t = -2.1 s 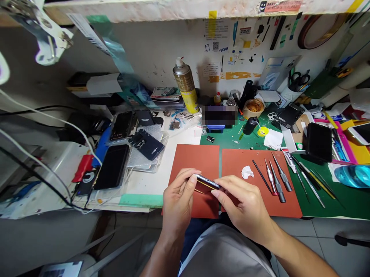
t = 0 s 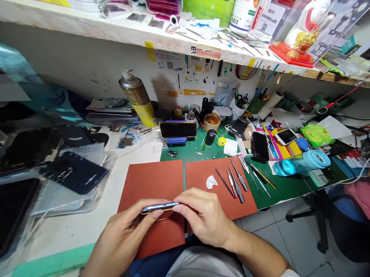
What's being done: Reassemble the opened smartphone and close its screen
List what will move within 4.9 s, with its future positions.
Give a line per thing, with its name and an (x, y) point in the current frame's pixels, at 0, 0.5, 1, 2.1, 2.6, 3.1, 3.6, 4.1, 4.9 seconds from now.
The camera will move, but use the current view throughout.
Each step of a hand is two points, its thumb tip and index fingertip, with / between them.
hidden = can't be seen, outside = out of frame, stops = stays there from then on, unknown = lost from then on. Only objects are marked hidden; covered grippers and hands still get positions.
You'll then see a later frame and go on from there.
dark smartphone with blue metal frame: (160, 209) (151, 211) hidden (152, 209) (152, 209) (127, 207) (118, 193) (140, 201) (181, 207)
yellow rubber band: hidden hidden (211, 119) (199, 164) (161, 199) (171, 200) (179, 200) (155, 201) (184, 206)
left hand: (165, 211)/(167, 207) (149, 204)/(149, 203) unknown
right hand: (177, 206)/(169, 206) (218, 121)/(218, 121) (207, 119)/(209, 115) (202, 158)/(200, 148) (154, 213)/(159, 175) unknown

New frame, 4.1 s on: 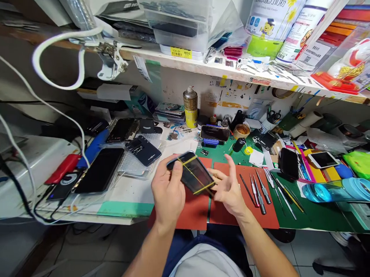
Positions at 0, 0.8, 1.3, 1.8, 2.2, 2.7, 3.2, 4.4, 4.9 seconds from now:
dark smartphone with blue metal frame: (193, 174) (215, 191) (213, 191) (210, 190) (209, 191) (213, 189) (193, 189) (197, 197) (198, 199)
yellow rubber band: (198, 179) (217, 190) (215, 191) (215, 191) (215, 191) (215, 191) (195, 191) hidden hidden
left hand: (181, 163)/(180, 159) (214, 188)/(222, 184) (213, 189)/(218, 186) (209, 190)/(214, 191) (210, 193)/(215, 190) (199, 192)/(205, 182) (184, 190)/(202, 174) (197, 226)/(205, 182) (198, 232)/(208, 182)
right hand: (215, 193)/(225, 155) (206, 198)/(217, 177) (221, 189)/(212, 181) (211, 193)/(210, 188) (216, 191)/(212, 192) (222, 182)/(221, 181) (209, 206)/(205, 205) (207, 200)/(199, 193) (210, 200)/(199, 193)

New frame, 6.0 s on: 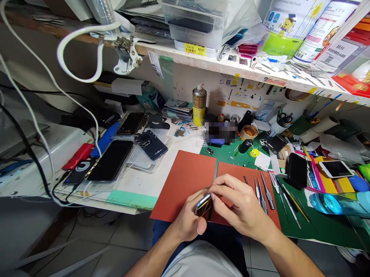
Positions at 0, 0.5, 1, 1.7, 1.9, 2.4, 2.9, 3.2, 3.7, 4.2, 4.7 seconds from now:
dark smartphone with blue metal frame: (203, 205) (208, 206) (207, 209) (195, 177) (205, 181) (208, 187) (207, 187) (207, 187) (207, 187) (208, 186) (210, 187)
yellow rubber band: hidden (209, 209) (208, 209) (197, 178) (205, 183) hidden hidden hidden hidden hidden hidden
right hand: (213, 195)/(205, 197) (215, 192)/(206, 197) (213, 179)/(205, 184) (213, 190)/(207, 185) (220, 191)/(214, 187) (218, 195)/(210, 190) (217, 194)/(209, 193) (219, 194)/(210, 192) (220, 196)/(210, 191) (220, 195)/(211, 189) (223, 195)/(213, 190)

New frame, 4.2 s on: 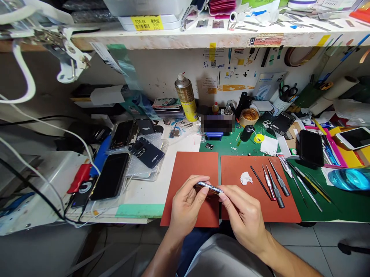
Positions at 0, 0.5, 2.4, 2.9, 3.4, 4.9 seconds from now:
dark smartphone with blue metal frame: (209, 189) (213, 188) hidden (193, 187) (196, 186) (194, 176)
grey precision screwdriver: (279, 179) (279, 179) (280, 180) (301, 172) (255, 142) (239, 173)
left hand: (207, 186)/(210, 180) (220, 198)/(205, 168) unknown
right hand: (224, 196)/(213, 192) (227, 195)/(216, 192) (284, 183)/(281, 185) (297, 172)/(299, 171) (251, 141)/(258, 134) (241, 172)/(248, 160)

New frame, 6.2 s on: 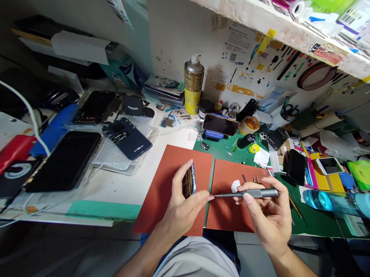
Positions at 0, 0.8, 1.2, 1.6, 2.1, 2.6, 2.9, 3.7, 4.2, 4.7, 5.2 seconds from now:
dark smartphone with blue metal frame: (190, 181) (193, 182) (193, 193) (194, 206) (195, 205) (195, 205) (195, 205) (202, 204) stops
yellow rubber band: hidden hidden hidden (193, 207) (193, 206) hidden hidden hidden (202, 206) stops
grey precision screwdriver: (247, 194) (253, 202) (273, 190) (256, 210) (252, 209) (251, 208) (250, 208) (252, 215) (249, 209) (249, 207) (249, 211)
right hand: (248, 196)/(262, 182) (247, 209)/(263, 192) (263, 196)/(290, 176) (248, 213)/(270, 196) (245, 212)/(264, 199) (245, 210)/(265, 198) (244, 211)/(263, 198) (246, 213)/(241, 213) (251, 211)/(243, 207) (251, 209)/(243, 204) (250, 208)/(245, 208)

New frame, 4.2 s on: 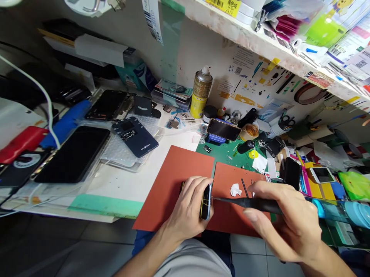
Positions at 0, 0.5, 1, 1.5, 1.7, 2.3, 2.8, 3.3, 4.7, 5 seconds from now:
dark smartphone with blue metal frame: (206, 202) (205, 202) (206, 201) (206, 201) (206, 201) (206, 201) (206, 201) (206, 201) (206, 200) (200, 197)
yellow rubber band: (205, 204) (204, 204) (204, 204) (205, 203) (205, 204) (205, 204) (205, 204) (205, 204) (205, 203) (199, 198)
grey precision screwdriver: (252, 203) (252, 201) (252, 205) (252, 203) (253, 203) (252, 204) (252, 204) (252, 204) (252, 204) (275, 177)
left hand: (206, 200)/(215, 181) (206, 200)/(214, 182) (206, 199)/(214, 181) (206, 199)/(214, 182) (206, 199)/(214, 182) (206, 199)/(214, 182) (206, 199)/(214, 182) (206, 199)/(214, 181) (206, 198)/(214, 181) (204, 193)/(208, 175)
right hand: (253, 206)/(248, 200) (253, 204)/(248, 198) (253, 203)/(249, 202) (251, 203)/(248, 199) (253, 205)/(250, 200) (253, 205)/(249, 199) (255, 207)/(247, 197) (250, 204)/(246, 199) (249, 204)/(248, 199) (271, 178)/(275, 172)

